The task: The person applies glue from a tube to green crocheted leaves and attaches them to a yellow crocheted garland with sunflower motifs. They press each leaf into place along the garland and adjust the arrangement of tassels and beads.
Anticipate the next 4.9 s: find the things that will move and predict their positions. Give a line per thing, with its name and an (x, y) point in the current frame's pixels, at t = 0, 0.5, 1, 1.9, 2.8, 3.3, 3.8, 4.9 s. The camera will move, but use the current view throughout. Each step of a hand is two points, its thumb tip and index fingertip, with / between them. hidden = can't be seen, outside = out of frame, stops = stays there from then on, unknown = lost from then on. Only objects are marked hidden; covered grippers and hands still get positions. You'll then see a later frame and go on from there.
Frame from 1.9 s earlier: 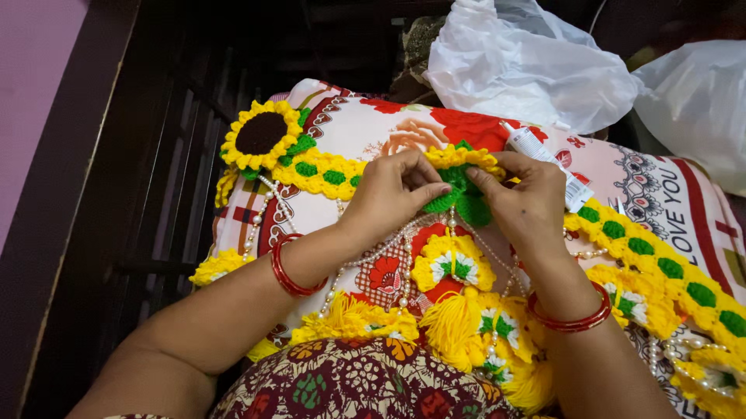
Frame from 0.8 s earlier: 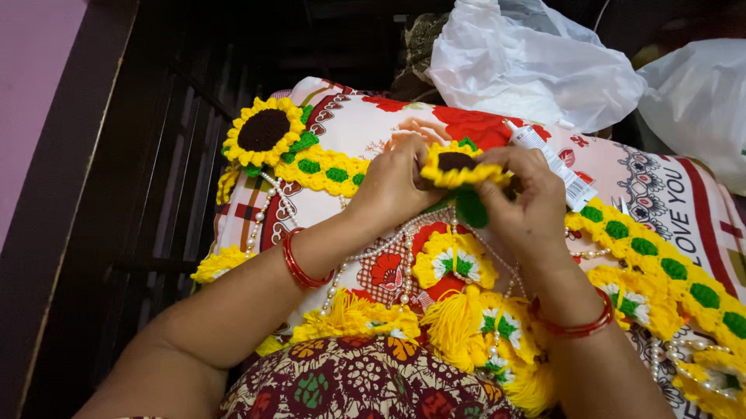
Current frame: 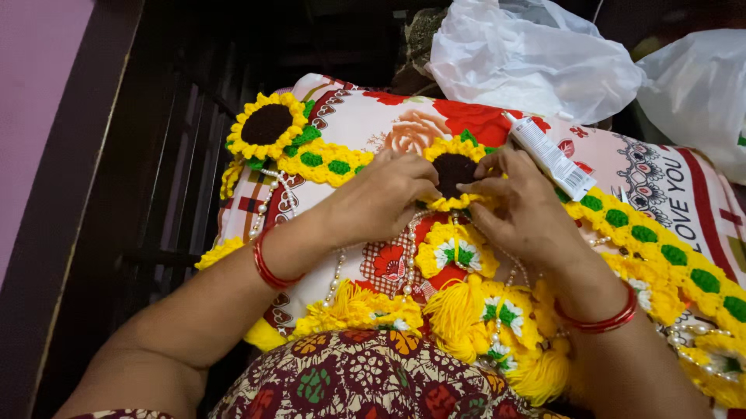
yellow crocheted sunflower garland: (455, 175) (473, 176) (484, 181) (473, 189) (499, 197) (491, 181) stops
white glue tube: (551, 157) (551, 157) (551, 157) (551, 157) (551, 157) (551, 157) (551, 157) (561, 135)
left hand: (415, 206)/(437, 198) (435, 211)/(468, 196) (445, 215)/(471, 193) (427, 174)/(440, 162) (501, 241)/(488, 197) (491, 208)/(482, 179) (478, 232)/(480, 195) (479, 217)/(477, 197)
right hand: (474, 208)/(466, 187) (441, 294)/(441, 258) (449, 264)/(454, 240) (481, 231)/(472, 212) (517, 325)/(504, 311) (570, 182)/(576, 163) (495, 230)/(504, 233) (565, 162)/(583, 135)

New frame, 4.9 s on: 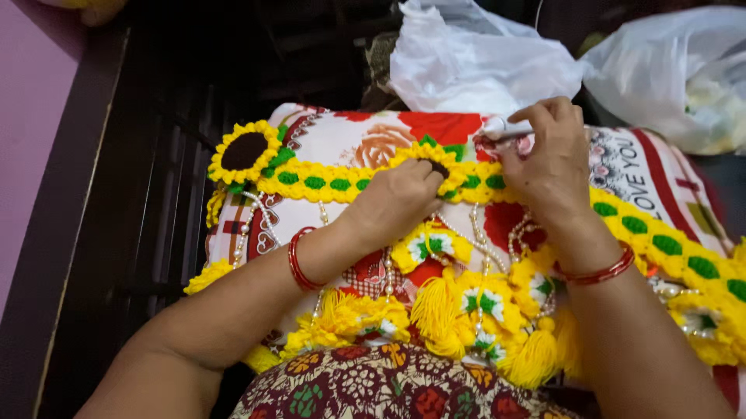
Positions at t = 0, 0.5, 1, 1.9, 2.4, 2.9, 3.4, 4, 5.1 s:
yellow crocheted sunflower garland: (443, 172) (445, 169) (428, 176) (428, 172) (430, 174) (440, 178) (420, 176) stops
white glue tube: (511, 129) (515, 115) (524, 201) (467, 200) (472, 193) (548, 209) (501, 220) (473, 238) (423, 225)
left hand: (438, 205)/(434, 186) (441, 202)/(432, 183) (431, 193)/(422, 174) (432, 190)/(417, 175) (431, 192)/(422, 175) (428, 207)/(430, 202) (391, 216)/(418, 188) (377, 220)/(415, 192) (398, 195)/(411, 190)
right hand: (507, 147)/(517, 121) (525, 127)/(527, 104) (531, 221)/(533, 188) (502, 219)/(475, 192) (506, 209)/(484, 188) (551, 221)/(558, 195) (506, 236)/(510, 212) (472, 257)/(475, 232) (438, 237)/(435, 215)

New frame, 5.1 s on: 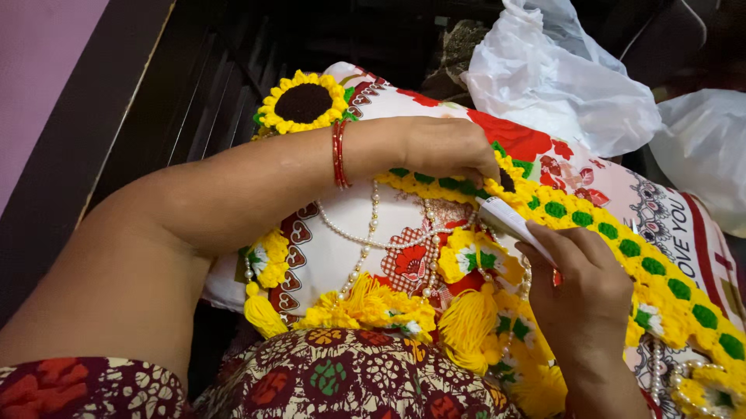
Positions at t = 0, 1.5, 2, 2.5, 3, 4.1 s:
white glue tube: (515, 227) (517, 231) (534, 231) (518, 231) (536, 229) (556, 233)
left hand: (476, 188)/(491, 186) (469, 194)/(481, 189) (480, 188)/(485, 185) (486, 189)/(492, 173) (458, 204)/(493, 183) (458, 201)/(507, 185)
right hand: (526, 244)/(533, 221) (536, 246)/(539, 229) (545, 245)/(558, 227) (527, 249)/(537, 231) (544, 244)/(556, 226) (563, 247)/(578, 236)

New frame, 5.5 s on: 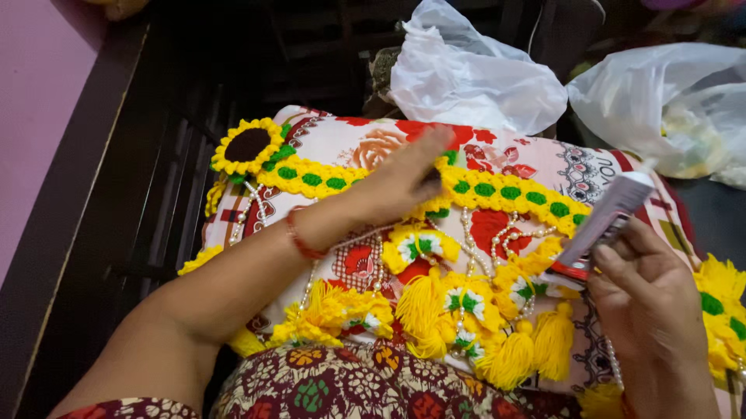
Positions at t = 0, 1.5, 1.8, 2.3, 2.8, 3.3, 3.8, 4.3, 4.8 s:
yellow crocheted sunflower garland: (436, 184) (417, 191) (413, 190) (430, 187) (427, 191) (424, 194) (415, 180) stops
white glue tube: (604, 223) hidden (532, 160) stops
left hand: (446, 194)/(446, 134) (418, 192)/(407, 130) (413, 194)/(412, 126) (416, 217)/(431, 182) (414, 225)/(431, 186) (417, 225)/(432, 182) (367, 203)/(365, 195) (394, 222)/(393, 204) (398, 216)/(384, 205)
right hand: (603, 246)/(603, 210) (451, 157)/(455, 160) (459, 170)/(462, 171) (437, 138)/(443, 140) (441, 158)/(442, 156) (442, 169)/(449, 168) (436, 220)/(428, 195) (426, 214)/(420, 188) (432, 222)/(421, 187)

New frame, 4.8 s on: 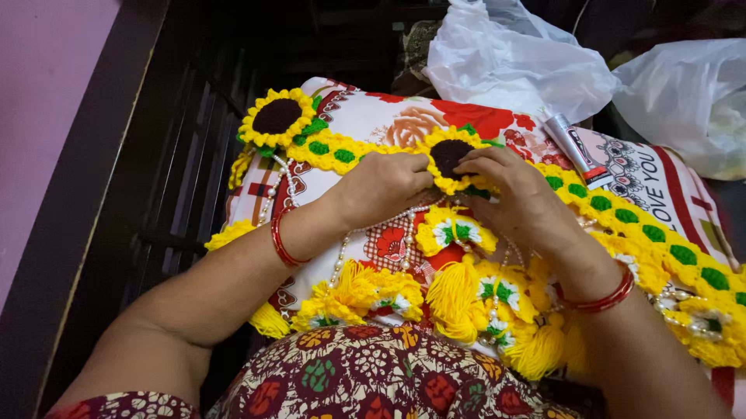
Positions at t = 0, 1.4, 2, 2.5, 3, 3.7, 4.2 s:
yellow crocheted sunflower garland: (451, 159) (465, 173) (457, 176) (456, 170) (454, 171) stops
white glue tube: (575, 149) (575, 149) (573, 103) (528, 102) (510, 86) (487, 89) (492, 89)
left hand: (433, 200)/(418, 187) (443, 151)/(448, 142) (454, 160)/(442, 122) (450, 166)/(445, 116) (449, 168)/(444, 116) (450, 176)/(445, 122) (446, 171)/(447, 107)
right hand: (469, 207)/(460, 170) (592, 135)/(598, 123) (561, 114)/(575, 89) (512, 112)/(515, 92) (513, 98)/(500, 76) (500, 88)/(496, 74) (449, 193)/(459, 139)

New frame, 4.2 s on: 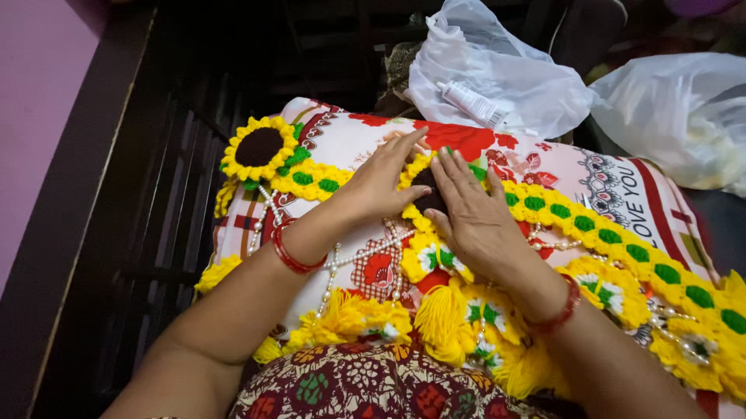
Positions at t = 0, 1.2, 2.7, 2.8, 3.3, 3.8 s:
yellow crocheted sunflower garland: (429, 192) (436, 189) (528, 105) (569, 118) (495, 150) (447, 135)
left hand: (427, 191)/(424, 128) (239, 131)/(252, 132) outside outside (210, 80)/(178, 44) (279, 123)/(257, 93)
right hand: (429, 214)/(436, 160) (448, 194)/(483, 157) (538, 130)/(538, 75) (569, 140)/(575, 76) (506, 171)/(503, 134) (451, 143)/(473, 122)

